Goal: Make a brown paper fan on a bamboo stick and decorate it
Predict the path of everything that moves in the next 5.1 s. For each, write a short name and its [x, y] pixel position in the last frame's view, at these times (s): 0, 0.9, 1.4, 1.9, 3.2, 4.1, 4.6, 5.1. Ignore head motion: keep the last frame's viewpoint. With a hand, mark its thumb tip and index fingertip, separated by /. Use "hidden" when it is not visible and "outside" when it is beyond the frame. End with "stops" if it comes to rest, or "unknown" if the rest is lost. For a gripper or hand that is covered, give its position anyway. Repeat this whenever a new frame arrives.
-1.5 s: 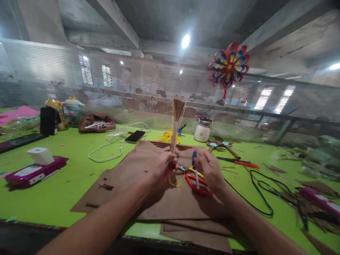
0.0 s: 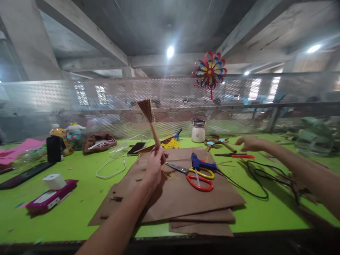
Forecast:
folded brown paper fan on bamboo stick: [154, 130] [155, 130] [159, 128] hidden [154, 143] [150, 149] [119, 167] [120, 171]
right hand: [233, 136]/[240, 139] [211, 126]/[212, 131] [184, 157]/[187, 162] [163, 177]/[163, 184] unknown

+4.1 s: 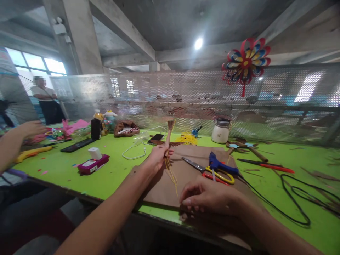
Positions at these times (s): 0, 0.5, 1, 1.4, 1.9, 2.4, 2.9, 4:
folded brown paper fan on bamboo stick: [168, 139] [140, 149] [140, 153] stops
left hand: [170, 145]/[170, 148] [141, 154]/[140, 156] [134, 154]/[128, 160] [194, 157]/[199, 160] [199, 157]/[201, 157] [202, 159]/[204, 159] [200, 154]/[200, 154] [197, 150]/[193, 160]
right hand: [185, 207]/[182, 210] [184, 209]/[181, 212] [185, 208]/[181, 209] [205, 151]/[193, 155] [210, 143]/[198, 149] [204, 147]/[196, 149] [202, 149]/[195, 147] [219, 136]/[207, 145]

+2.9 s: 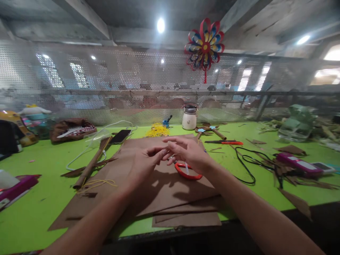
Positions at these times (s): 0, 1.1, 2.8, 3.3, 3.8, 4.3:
left hand: [168, 150]/[168, 149] [164, 146]/[160, 159] unknown
right hand: [169, 145]/[162, 143] [186, 126]/[174, 137] [209, 114]/[207, 121] [193, 132]/[195, 134] [174, 149]/[176, 153] [172, 147]/[176, 153]

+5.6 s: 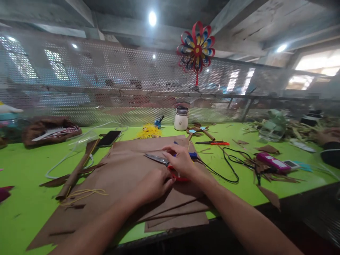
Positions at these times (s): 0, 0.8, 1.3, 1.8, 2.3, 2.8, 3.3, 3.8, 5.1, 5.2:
small light blue paper: hidden hidden hidden [103, 225] [108, 220] [109, 223] [110, 226] [111, 229] [143, 159] [161, 155]
stack of brown paper sheets: [137, 178] [137, 178] [146, 178] [146, 169] [143, 169] [142, 168] [143, 170] [143, 170] [140, 186] [140, 186]
right hand: [164, 154]/[161, 152] [166, 158]/[166, 161] [187, 215]/[175, 206] [186, 190]/[180, 191] [186, 187]/[179, 187] [186, 188]/[182, 191] [185, 189]/[181, 191] [185, 192]/[181, 193] [179, 194]/[176, 191] [175, 168]/[171, 161]

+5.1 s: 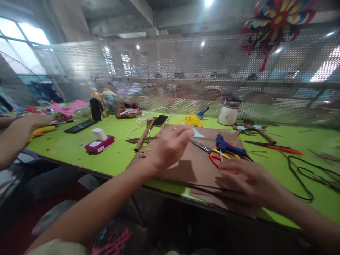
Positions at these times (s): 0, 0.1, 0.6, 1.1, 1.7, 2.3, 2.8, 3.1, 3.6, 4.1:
small light blue paper: [197, 133] [213, 134] [212, 130] [208, 136] [212, 134] [209, 133] [209, 134] [210, 132] [208, 131] [211, 135]
left hand: [188, 137]/[196, 135] [202, 135]/[209, 134] [203, 135]/[210, 124] [209, 129]/[208, 130] [212, 129]/[215, 138] [212, 133]/[211, 135] [212, 133]/[210, 137] [212, 137]/[211, 136] [208, 135]/[206, 136] [210, 139]/[208, 137]
right hand: [226, 172]/[221, 170] [226, 149]/[221, 143] [213, 135]/[212, 126] [214, 139]/[208, 131] [213, 133]/[212, 139] [215, 133]/[211, 136] [212, 135]/[215, 141] [213, 133]/[216, 140] [217, 130]/[220, 140] [222, 145]/[216, 138]

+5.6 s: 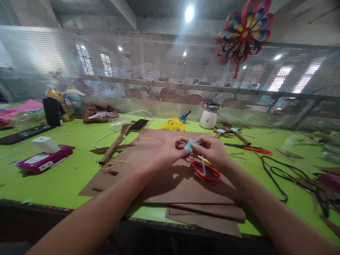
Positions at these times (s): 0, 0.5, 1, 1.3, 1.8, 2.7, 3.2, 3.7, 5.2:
left hand: [196, 152]/[193, 145] [195, 150]/[193, 147] [196, 151]/[191, 146] [194, 151]/[189, 144] [195, 148]/[194, 152] [191, 145]/[191, 150] [194, 147]/[191, 150] [193, 147]/[193, 153] [195, 146]/[193, 154]

